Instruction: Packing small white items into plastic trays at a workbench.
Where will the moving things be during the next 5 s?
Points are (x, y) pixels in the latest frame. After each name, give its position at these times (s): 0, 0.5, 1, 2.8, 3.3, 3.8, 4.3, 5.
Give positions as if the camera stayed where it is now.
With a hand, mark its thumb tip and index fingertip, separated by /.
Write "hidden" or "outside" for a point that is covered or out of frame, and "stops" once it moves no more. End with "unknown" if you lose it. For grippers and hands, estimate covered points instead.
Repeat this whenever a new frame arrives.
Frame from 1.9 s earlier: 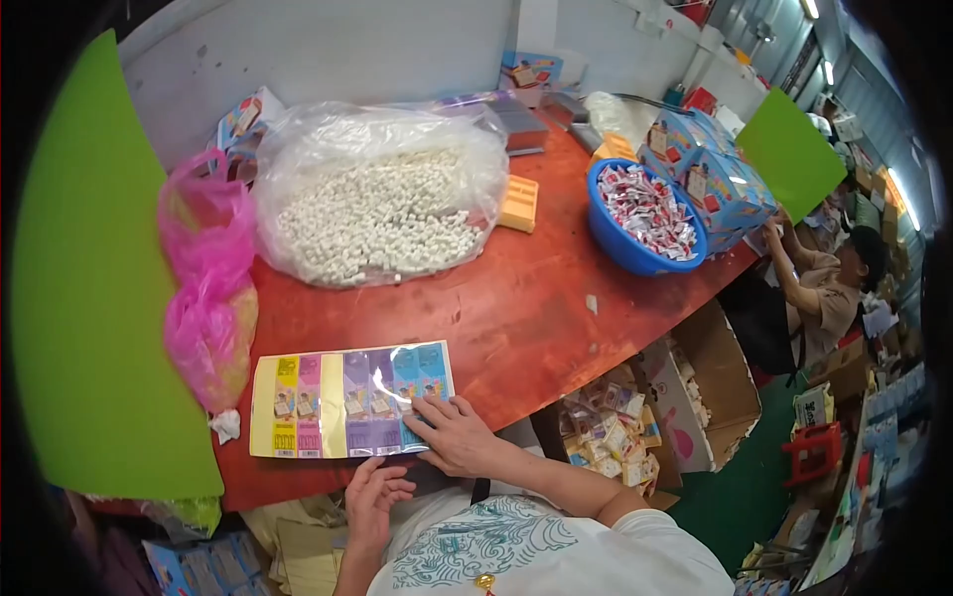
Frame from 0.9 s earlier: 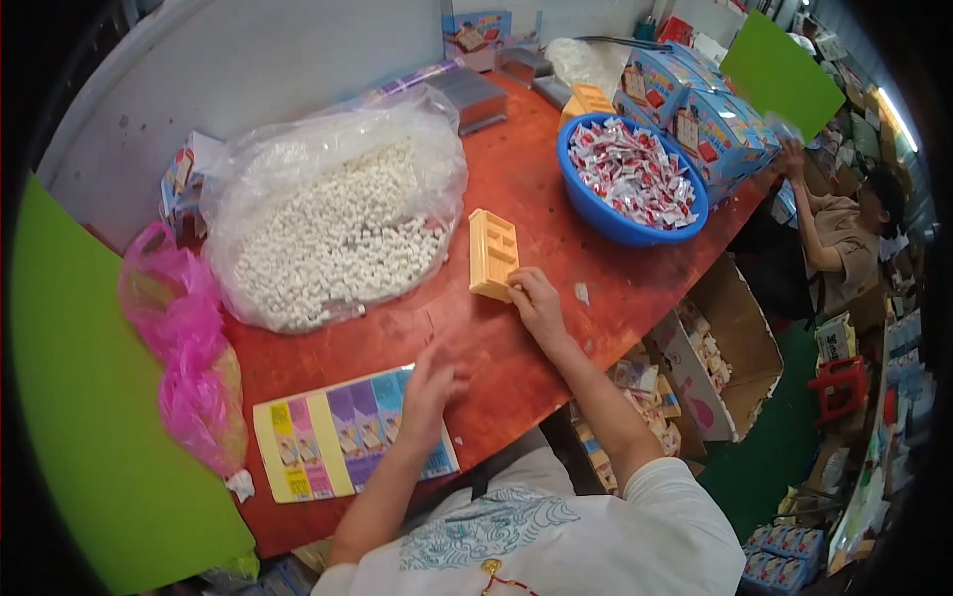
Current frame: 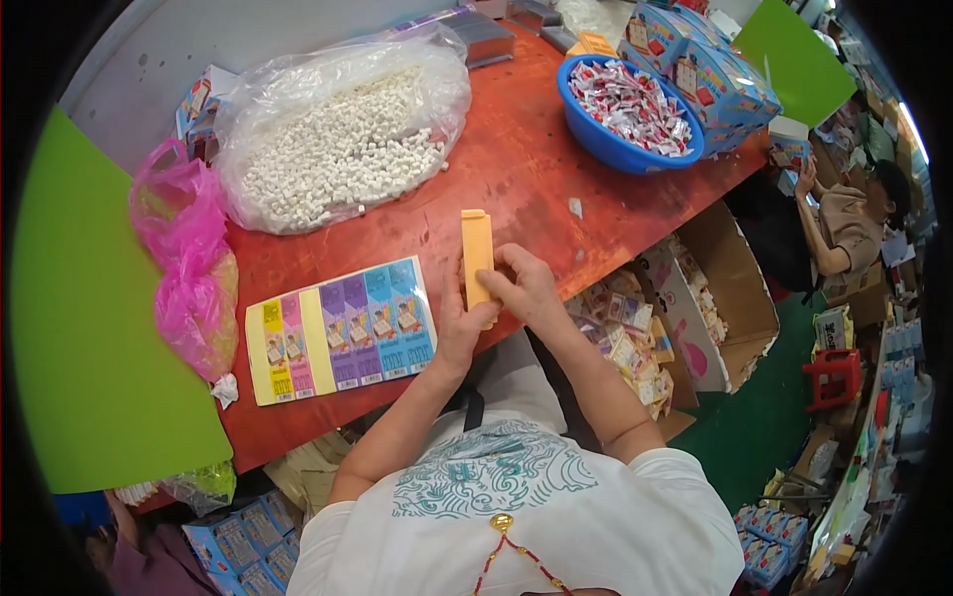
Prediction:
stack of orange plastic trays: (478, 265) (480, 298) (518, 179) (523, 197) stops
orange compartment tray: hidden hidden hidden hidden (463, 223) (452, 227) (375, 222) (306, 210)
orange compartment tray: hidden hidden (501, 216) (465, 268) (417, 254) (411, 257) (417, 270) (417, 270)
left hand: (494, 306)/(471, 246) (481, 300)/(478, 262) (482, 240)/(470, 216) (471, 302)/(468, 275) (429, 292)/(428, 275) (395, 269)/(392, 246) (365, 228)/(373, 212) (298, 223)/(300, 213)
right hand: (482, 274)/(489, 266) (488, 291)/(491, 296) (522, 208)/(528, 209) (534, 193)/(537, 196) (468, 237)/(473, 237) (463, 211)/(463, 191) (389, 210)/(370, 191) (340, 155)/(337, 152)

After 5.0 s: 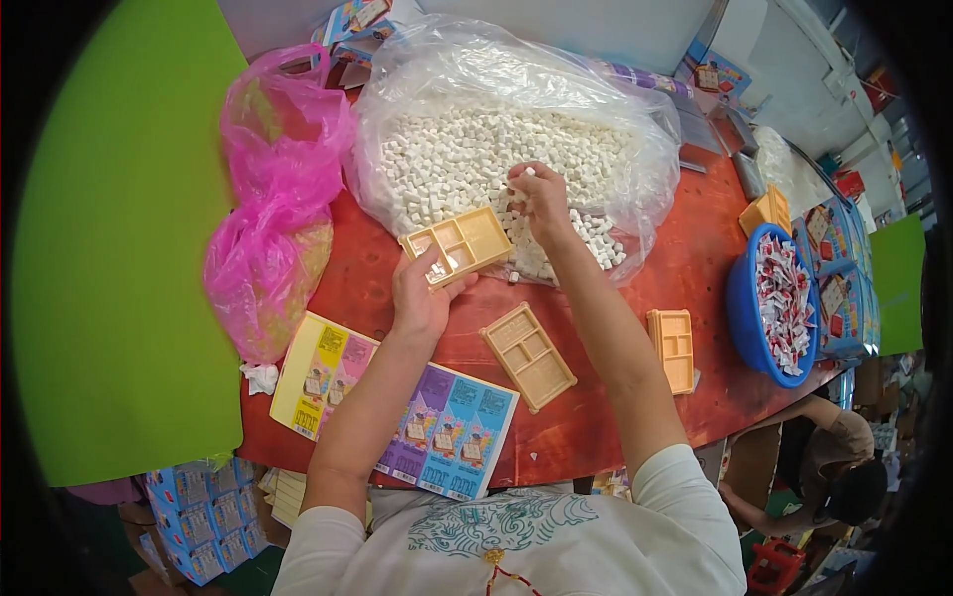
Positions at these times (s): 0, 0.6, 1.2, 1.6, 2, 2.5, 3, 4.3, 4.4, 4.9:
orange compartment tray: (457, 247) (471, 250) (459, 261) (455, 280) (414, 304) (357, 293) stops
orange compartment tray: (529, 356) (529, 356) (529, 356) (529, 356) (529, 356) (529, 356) (532, 347) (446, 288) (437, 288) (471, 266)
left hand: (433, 245)/(436, 228) (442, 249)/(452, 233) (436, 260)/(440, 244) (431, 283)/(440, 265) (365, 349)/(360, 320) (404, 343)/(387, 307) (450, 343)/(443, 307) (435, 279)/(440, 269) (424, 273)/(430, 265) (457, 253)/(463, 236)
right hand: (510, 185)/(508, 178) (522, 188)/(512, 184) (497, 223)/(495, 218) (496, 252)/(494, 251) (447, 262)/(444, 263) (380, 246)/(388, 238) (550, 330)/(559, 321) (482, 231)/(465, 215) (475, 218)/(464, 198) (487, 209)/(475, 203)

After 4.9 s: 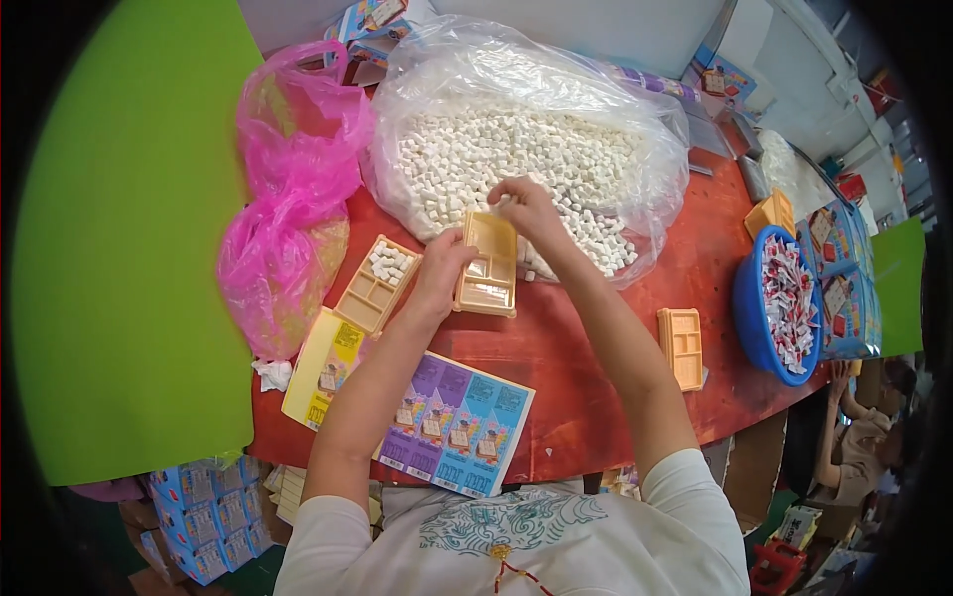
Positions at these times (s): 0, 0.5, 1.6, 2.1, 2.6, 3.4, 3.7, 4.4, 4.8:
orange compartment tray: (487, 264) (491, 271) (492, 292) (491, 308) (488, 323) (441, 305) (444, 318) (451, 325) (448, 326)
left hand: (474, 250)/(479, 235) (475, 258)/(479, 239) (480, 281)/(482, 264) (476, 300)/(481, 279) (455, 326)/(449, 295) (450, 359)/(446, 329) (460, 371)/(456, 353) (456, 355)/(455, 323) (387, 428)/(379, 398)
right hand: (503, 208)/(491, 202) (533, 224)/(530, 220) (522, 232)/(517, 230) (516, 259)/(515, 251) (507, 280)/(503, 280) (478, 290)/(474, 278) (468, 297)/(464, 287) (515, 215)/(515, 211) (478, 289)/(473, 281)

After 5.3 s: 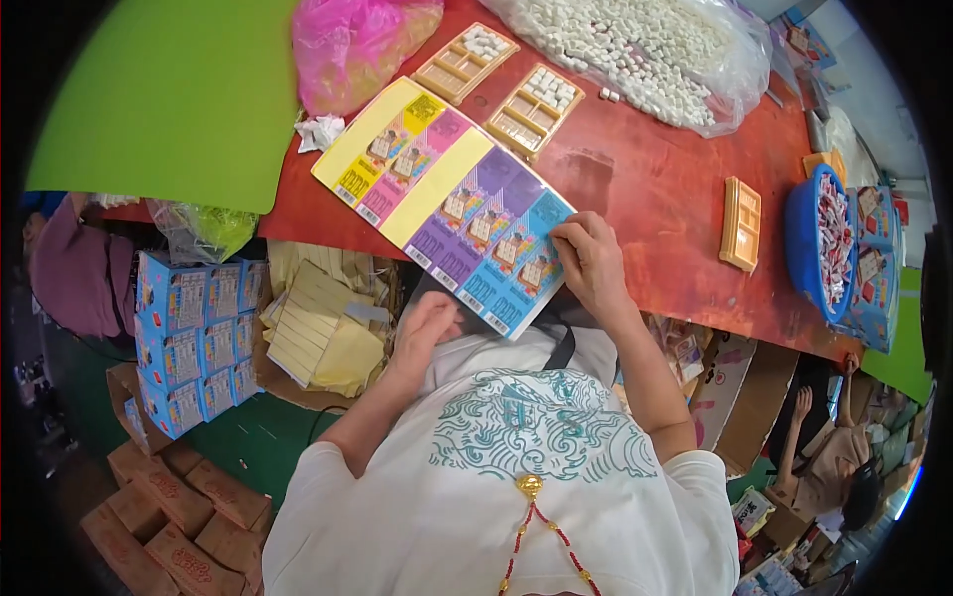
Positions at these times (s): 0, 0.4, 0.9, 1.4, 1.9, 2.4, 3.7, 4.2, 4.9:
stack of orange plastic trays: (740, 225) (740, 225) (740, 225) (740, 225) (740, 225) (746, 230) (719, 219) stops
left hand: (448, 308)/(453, 306) (478, 312)/(490, 313) (482, 308)/(493, 316) (489, 269)/(495, 255) (544, 152)/(549, 115) (647, 245)/(662, 227) (606, 204)/(624, 194) (599, 201)/(611, 178) (583, 46)/(586, 42)
right hand: (559, 239)/(559, 231) (524, 286)/(522, 272) (522, 298)/(520, 274) (551, 152)/(548, 134) (572, 135)/(572, 118) (721, 234)/(729, 235) (662, 191)/(659, 179) (611, 117)/(603, 101) (624, 65)/(624, 61)

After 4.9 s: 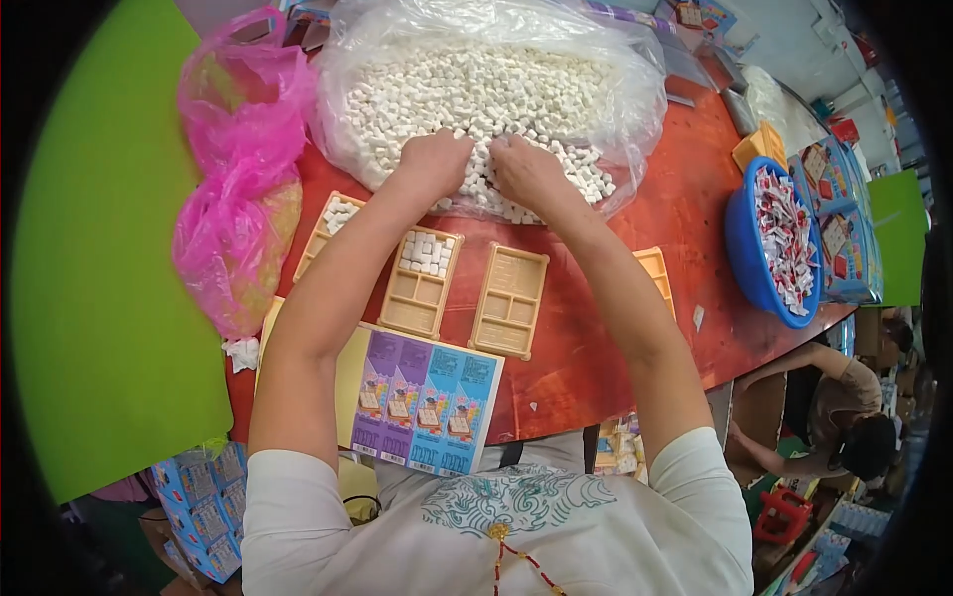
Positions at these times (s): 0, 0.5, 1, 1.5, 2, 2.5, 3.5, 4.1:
left hand: (454, 162)/(457, 152) (500, 184)/(502, 179) (506, 224)/(512, 217) (495, 178)/(499, 171) (510, 231)/(507, 230) (497, 272)/(512, 238) (472, 310)/(482, 284) (367, 394)/(363, 368)
right hand: (502, 164)/(502, 157) (515, 188)/(511, 183) (546, 219)/(544, 202) (533, 177)/(530, 172) (523, 239)/(520, 226) (527, 270)/(519, 253) (512, 286)/(510, 246) (512, 299)/(508, 247)

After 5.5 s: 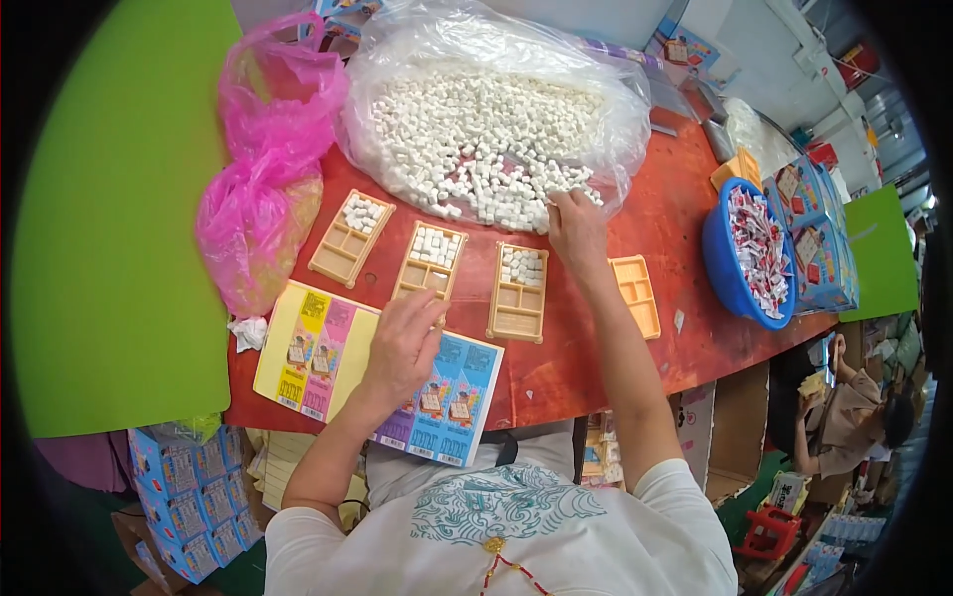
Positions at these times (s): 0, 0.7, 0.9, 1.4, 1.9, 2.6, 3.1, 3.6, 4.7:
orange compartment tray: (351, 238) (351, 238) (351, 238) (351, 238) (351, 234) (382, 246) stops
orange compartment tray: (520, 292) (520, 292) (520, 292) (510, 287) (515, 292) (542, 291) stops
left hand: (433, 332)/(441, 304) (471, 318)/(481, 292) (491, 325)/(501, 301) (493, 336)/(502, 315) (390, 266)/(385, 233) (381, 280)/(369, 259) (381, 286)/(369, 254) (376, 280)/(366, 246) (511, 326)/(523, 293)
right hand: (552, 211)/(550, 198) (543, 232)/(543, 227) (536, 268)/(534, 261) (520, 277)/(510, 252) (501, 295)/(492, 264) (465, 273)/(456, 241) (398, 234)/(390, 209) (462, 162)/(465, 160) (618, 296)/(624, 298)

